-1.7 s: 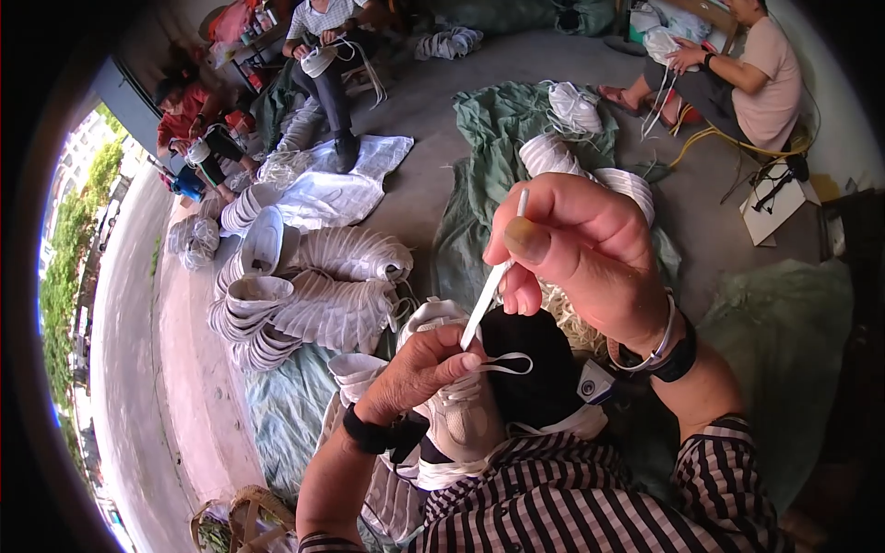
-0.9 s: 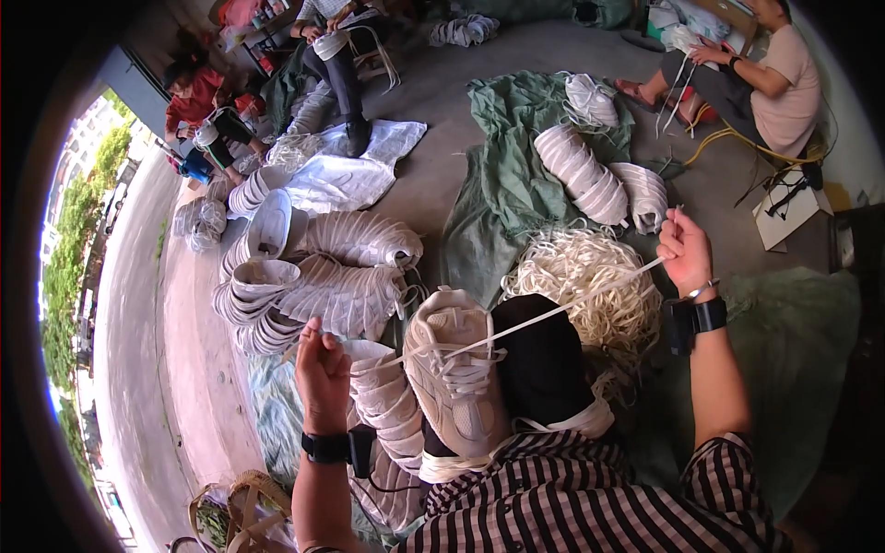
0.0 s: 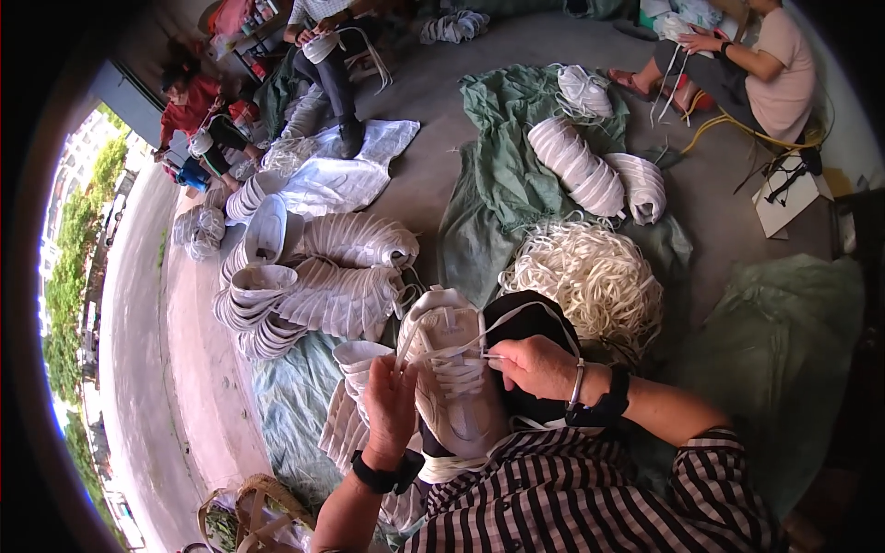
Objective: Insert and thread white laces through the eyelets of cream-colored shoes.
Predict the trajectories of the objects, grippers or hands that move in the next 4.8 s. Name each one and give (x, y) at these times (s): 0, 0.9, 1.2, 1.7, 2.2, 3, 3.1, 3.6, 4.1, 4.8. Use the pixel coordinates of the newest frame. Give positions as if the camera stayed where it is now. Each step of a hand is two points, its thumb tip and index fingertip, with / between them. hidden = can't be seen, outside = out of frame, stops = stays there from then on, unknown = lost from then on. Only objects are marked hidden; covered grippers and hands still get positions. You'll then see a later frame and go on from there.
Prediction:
stack of cream shoe uppers: (456, 375) (452, 372) (451, 381) (451, 381) (447, 373) (442, 387) (442, 386) (436, 377) (444, 377) (448, 378)
white shoelace: (456, 357) (452, 350) (456, 335) (463, 346) (455, 351) (439, 380) (438, 377) (438, 370) (450, 365) (453, 366)
left hand: (414, 366)/(403, 367) (358, 338)/(368, 331) (432, 364)/(437, 355) (434, 374)/(445, 357) (420, 390)/(421, 373) (401, 382)/(407, 380) (384, 377)/(392, 375) (341, 393)/(348, 395) (288, 385)/(302, 390) (426, 379)/(428, 384)
right hand: (496, 369)/(497, 374) (494, 326)/(485, 312) (486, 310)/(493, 322) (491, 324)/(498, 336) (552, 329)/(573, 342) (483, 355)/(485, 351) (477, 349)/(479, 346) (487, 352)/(478, 345) (490, 349)/(489, 342) (500, 134)/(496, 144)

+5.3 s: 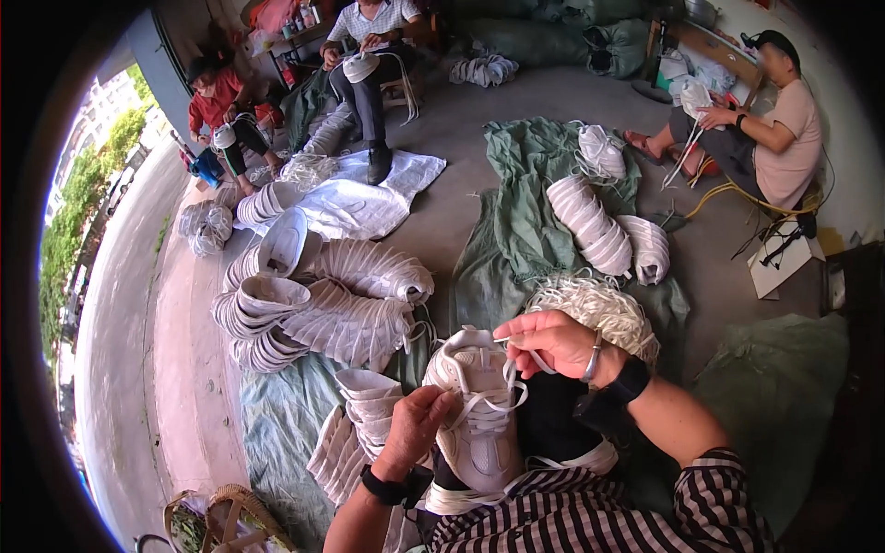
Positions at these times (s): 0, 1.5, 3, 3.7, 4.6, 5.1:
white shoelace: (487, 401) (484, 387) (466, 390) (476, 391) stops
left hand: (448, 397)/(451, 404) (456, 405)/(448, 412) (267, 373)/(274, 366) (419, 376)/(428, 374) (438, 391)/(432, 395) (435, 386)/(438, 398)
right hand: (515, 338)/(500, 338) (615, 271)/(613, 277) (514, 358)/(503, 351) (512, 370)/(517, 370) (511, 382)/(506, 375) (508, 377)/(501, 366)

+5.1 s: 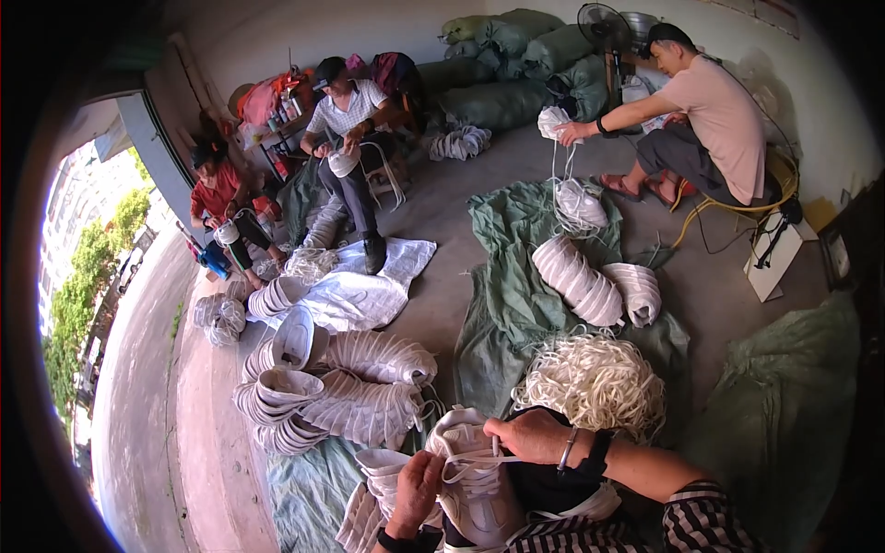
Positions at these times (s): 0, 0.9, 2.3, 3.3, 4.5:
right hand: (505, 443)/(497, 434) (501, 442)/(501, 440) (512, 457)/(513, 449) (506, 444)/(509, 443) (489, 418)/(492, 416)

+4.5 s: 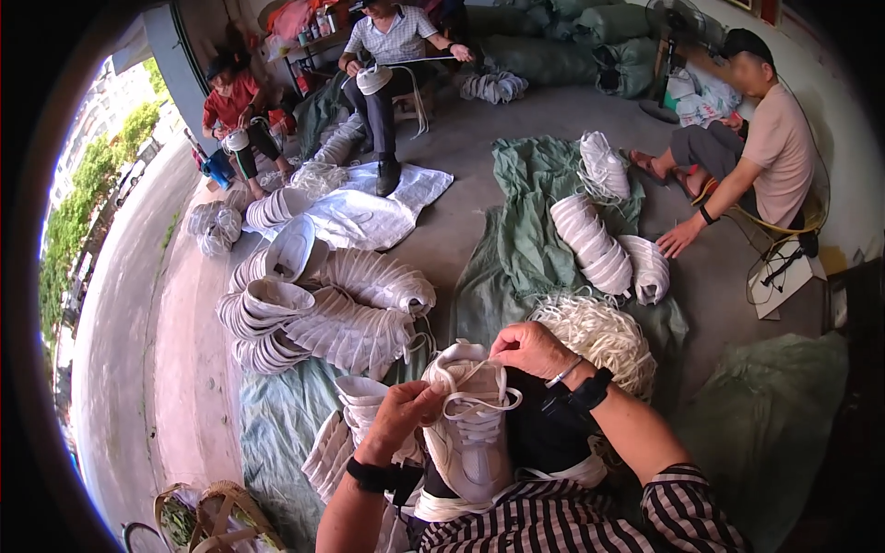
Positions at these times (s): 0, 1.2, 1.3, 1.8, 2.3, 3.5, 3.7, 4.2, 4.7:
stack of cream shoe uppers: (469, 422) (470, 421) (469, 420) (467, 418) (461, 422) (451, 424) (434, 433) (404, 451) (383, 454)
white shoelace: (473, 398) (470, 398) (469, 398) (467, 400) (460, 402) (448, 407) (427, 413) (390, 429) (343, 440)
left hand: (440, 382)/(443, 403) (437, 407)/(443, 404) (442, 407)/(442, 397) (433, 419)/(434, 413) (428, 414)/(431, 407) (407, 411)/(408, 408) (388, 429)/(386, 419) (358, 401)/(369, 390) (317, 402)/(336, 394)
right hand: (493, 359)/(496, 357) (505, 351)/(506, 343) (505, 354)/(507, 347) (518, 397)/(519, 392) (499, 406)/(506, 404) (485, 410)/(495, 406) (466, 420)/(472, 414) (442, 438)/(434, 426) (445, 409)/(432, 394)

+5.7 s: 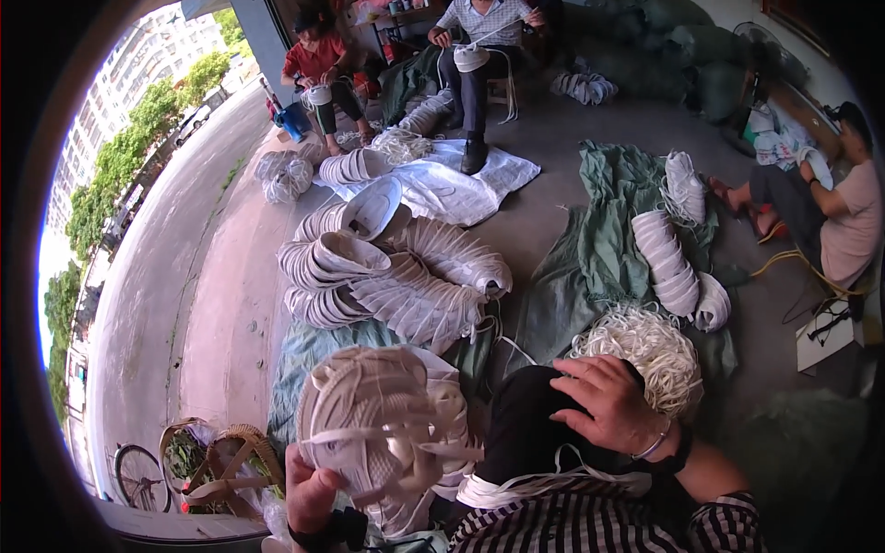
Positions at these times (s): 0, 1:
left hand: (329, 476)/(348, 438) (439, 376)/(430, 350)
right hand: (562, 421)/(556, 381) (624, 423)/(627, 393)

